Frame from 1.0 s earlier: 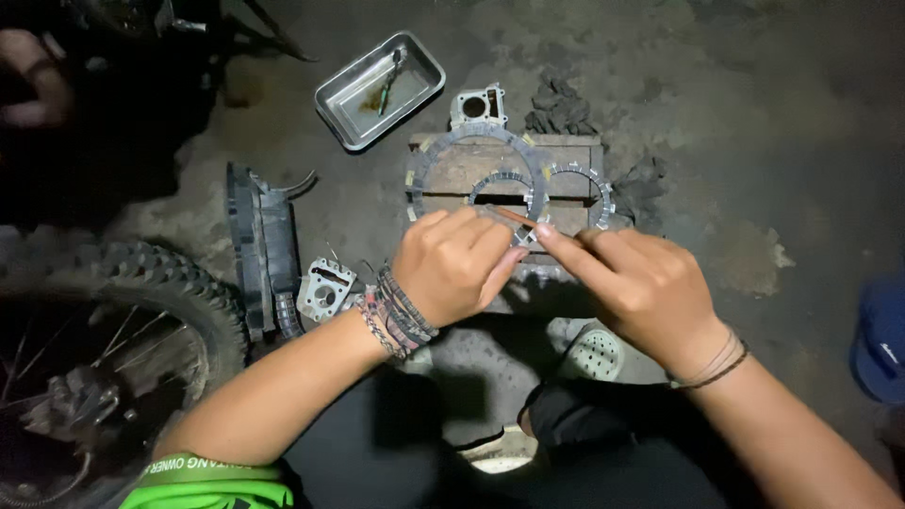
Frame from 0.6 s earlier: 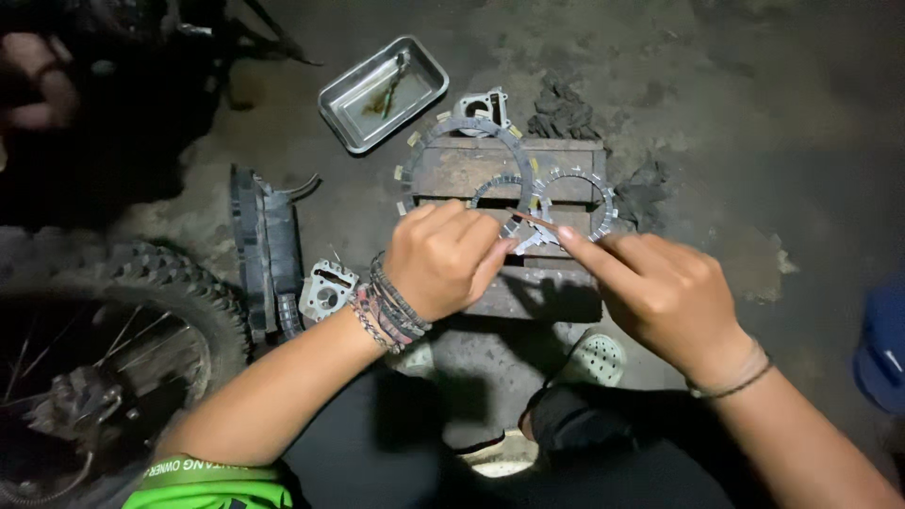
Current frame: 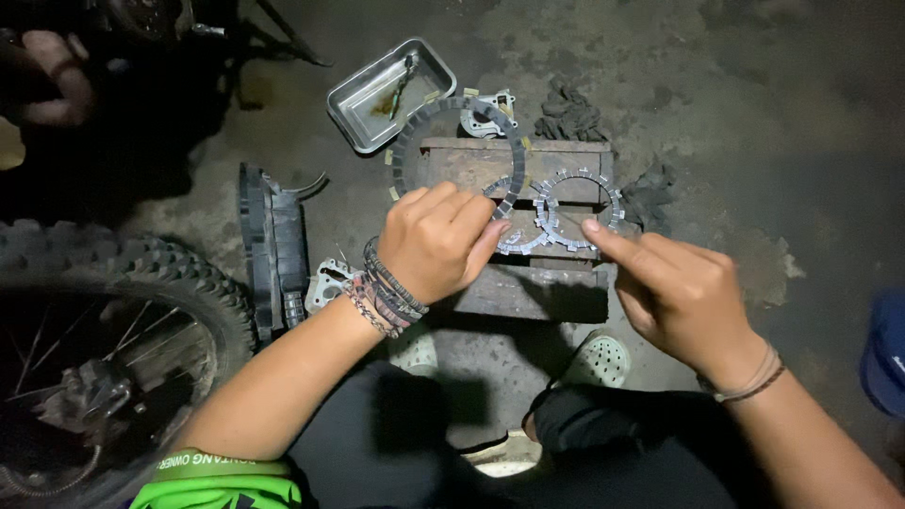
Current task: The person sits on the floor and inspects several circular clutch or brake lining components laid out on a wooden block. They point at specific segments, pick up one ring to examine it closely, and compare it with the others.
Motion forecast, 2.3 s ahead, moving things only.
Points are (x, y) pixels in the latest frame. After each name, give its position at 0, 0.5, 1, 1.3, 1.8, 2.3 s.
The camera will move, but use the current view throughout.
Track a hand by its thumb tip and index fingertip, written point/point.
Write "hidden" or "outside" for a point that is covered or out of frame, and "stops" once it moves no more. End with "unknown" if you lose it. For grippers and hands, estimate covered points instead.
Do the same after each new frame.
large dark clutch friction ring: (458, 164) (472, 173) (483, 182) (473, 174) (477, 177) (490, 184)
thin metal hand file: (574, 222) (557, 222) (547, 222) (561, 222) (557, 226) (552, 223)
left hand: (502, 219)/(473, 228) (511, 229)/(489, 235) (522, 238)/(499, 241) (513, 231)/(489, 234) (515, 233)/(493, 239) (529, 244)/(501, 245)
right hand: (634, 257)/(590, 228) (618, 262)/(578, 231) (612, 263)/(569, 231) (628, 263)/(583, 229) (623, 265)/(577, 234) (614, 274)/(573, 238)

